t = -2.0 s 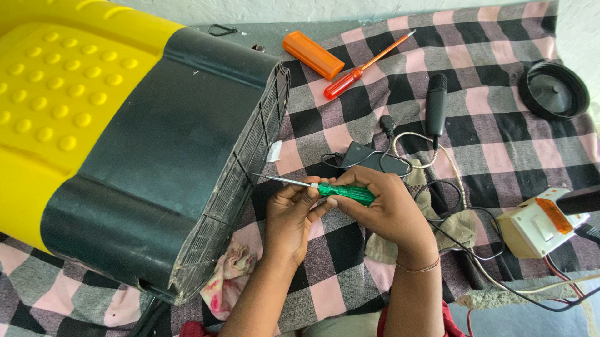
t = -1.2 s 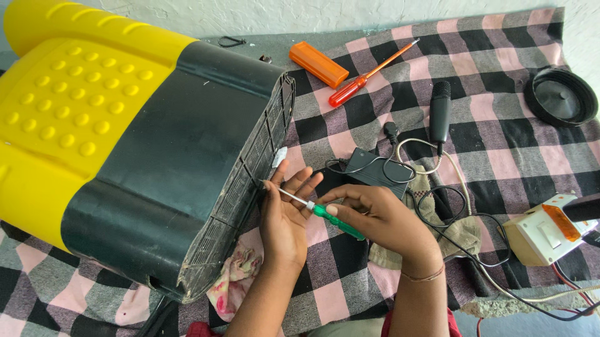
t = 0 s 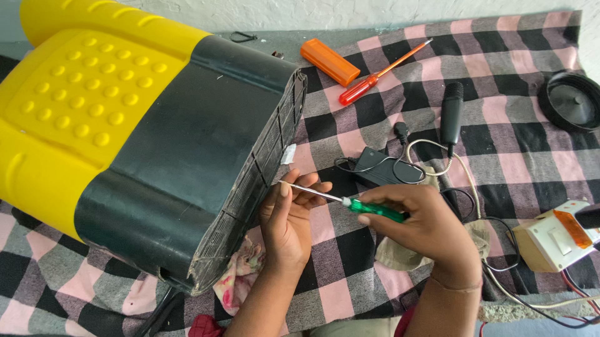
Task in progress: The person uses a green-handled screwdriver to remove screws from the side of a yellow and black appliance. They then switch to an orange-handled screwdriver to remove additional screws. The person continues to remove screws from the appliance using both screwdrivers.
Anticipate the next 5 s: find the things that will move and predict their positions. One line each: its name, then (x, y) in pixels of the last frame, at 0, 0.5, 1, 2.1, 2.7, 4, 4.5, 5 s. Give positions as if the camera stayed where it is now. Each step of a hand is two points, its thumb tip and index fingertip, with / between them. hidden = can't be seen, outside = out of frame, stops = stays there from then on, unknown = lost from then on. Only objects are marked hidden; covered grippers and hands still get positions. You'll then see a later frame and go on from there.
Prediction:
green-handled screwdriver: (347, 202) (329, 221) (318, 219) (315, 219) (316, 221) (318, 225) (318, 214) (319, 223)
left hand: (283, 189)/(297, 172) (261, 212)/(265, 199) (258, 208)/(260, 191) (256, 208)/(261, 193) (255, 207)/(260, 194) (276, 213)/(276, 203) (270, 209)/(271, 192) (267, 207)/(268, 197)
right hand: (365, 223)/(365, 206) (356, 234)/(340, 218) (339, 232)/(326, 219) (337, 234)/(324, 222) (322, 239)/(318, 226) (335, 253)/(346, 225) (344, 226)/(342, 206) (345, 232)/(337, 232)

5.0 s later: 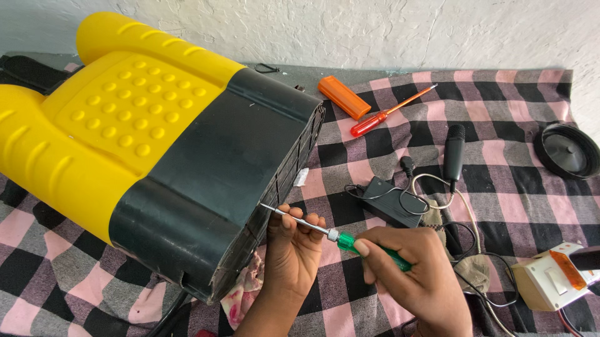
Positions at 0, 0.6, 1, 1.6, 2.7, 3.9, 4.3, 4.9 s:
left hand: (286, 219)/(287, 209) (273, 214)/(277, 209) (267, 217)/(272, 212) (282, 219)/(278, 206) (278, 216)/(278, 202) (279, 218)/(280, 209) (279, 215)/(281, 211) (285, 219)/(278, 207)
right hand: (359, 246)/(350, 246) (362, 252)/(358, 225) (355, 254)/(360, 247) (362, 248)/(360, 230) (357, 246)/(355, 226) (340, 245)/(350, 221) (345, 234)/(345, 200) (342, 251)/(346, 223)

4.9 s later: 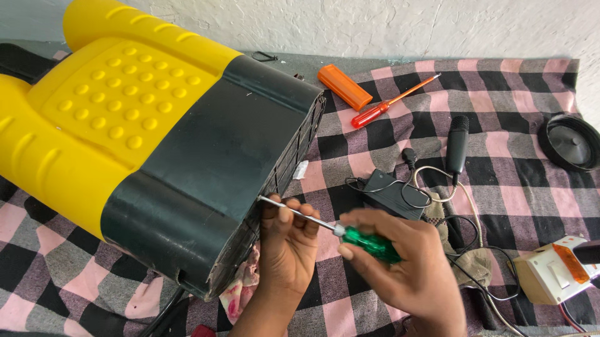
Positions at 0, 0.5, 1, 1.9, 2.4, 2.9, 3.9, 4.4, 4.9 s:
green-handled screwdriver: (337, 229) (338, 230) (341, 220) (333, 231) (339, 226) (338, 227) (341, 230) stops
left hand: (285, 214)/(278, 202) (284, 214)/(274, 199) (280, 210)/(274, 197) (259, 210)/(269, 199) (274, 209)/(271, 188) (273, 207)/(271, 196) (264, 213)/(270, 199) (260, 207)/(268, 200) (260, 208)/(279, 197)
right hand: (344, 249)/(349, 219) (346, 243)/(345, 224) (346, 235)/(364, 222) (337, 251)/(352, 218) (348, 241)/(355, 220) (345, 243)/(354, 221) (350, 246)/(354, 223) (358, 242)/(363, 219) (354, 245)/(358, 222)

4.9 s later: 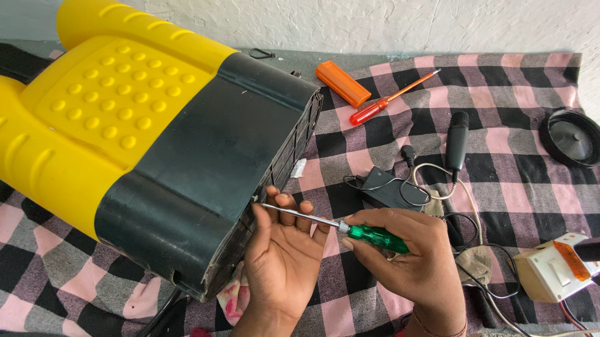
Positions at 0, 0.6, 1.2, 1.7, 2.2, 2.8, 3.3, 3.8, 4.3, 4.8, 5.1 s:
green-handled screwdriver: (339, 226) (342, 232) (375, 226) (396, 185) (410, 162) (398, 139) stops
small metal screw: (254, 198) (253, 196) (251, 196) (277, 199) (301, 202) (331, 210) (342, 194) (391, 167) (357, 165) stops
left hand: (255, 207)/(273, 196) (253, 203)/(259, 195) (255, 202)/(262, 196) (250, 204)/(258, 211) (293, 203)/(308, 221) (333, 213)/(349, 213) (329, 211)/(345, 204) (334, 216)/(344, 205) (334, 216)/(343, 206) (272, 258)/(283, 240) (238, 266)/(241, 252)
right hand: (350, 243)/(354, 220) (353, 244)/(357, 219) (373, 237)/(377, 213) (398, 200)/(411, 167) (449, 187)/(463, 165) (355, 226)/(347, 201) (348, 204)/(348, 193) (394, 179)/(402, 170) (398, 178)/(400, 164) (404, 174)/(404, 163) (394, 133)/(394, 118)

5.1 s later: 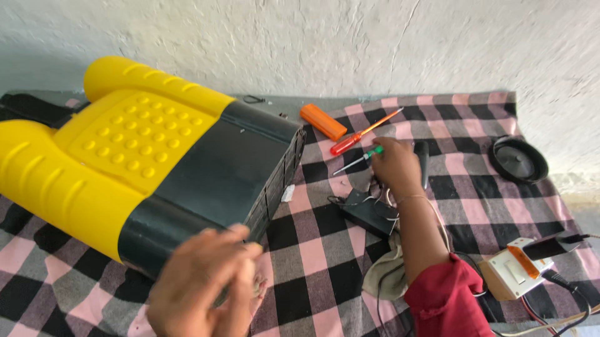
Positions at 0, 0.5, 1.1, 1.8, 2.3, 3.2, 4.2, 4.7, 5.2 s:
orange-handled screwdriver: (365, 132) (365, 132) (373, 118) (398, 192) (431, 192) (545, 267) (423, 199) (490, 239) (494, 253)
left hand: (247, 255)/(249, 244) (235, 245)/(234, 223) (270, 253)/(265, 230) (335, 230)/(332, 211) (361, 253)/(362, 231) (389, 320)/outside (358, 264)/(361, 285) unknown
right hand: (374, 152)/(373, 139) (359, 158)/(362, 147) (346, 135)/(360, 137) (349, 184)/(333, 192) (414, 191)/(399, 206) (537, 244)/(502, 267) (403, 190)/(397, 212) (504, 213)/(485, 246) (507, 217)/(488, 244)

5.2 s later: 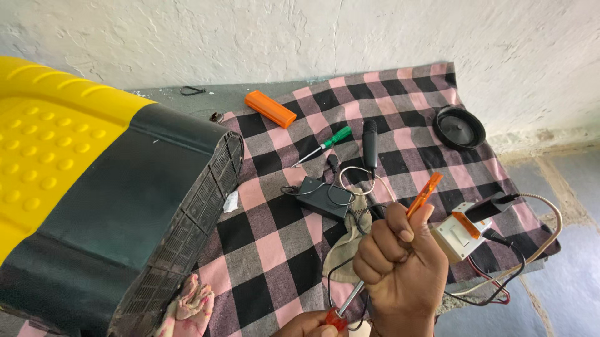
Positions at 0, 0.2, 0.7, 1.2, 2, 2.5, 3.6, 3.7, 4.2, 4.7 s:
orange-handled screwdriver: (373, 265) (367, 263) (358, 259) (326, 246) (293, 235) (306, 242) (298, 209) (288, 196) (291, 184) (318, 183)
right hand: (427, 205)/(407, 236) (436, 196)/(411, 206) (413, 177)/(396, 201) (346, 176)/(337, 200) (315, 185)/(296, 208) (345, 161)/(339, 179) (322, 163)/(291, 173) (303, 174)/(273, 183) (294, 184)/(270, 196) (327, 170)/(316, 182)

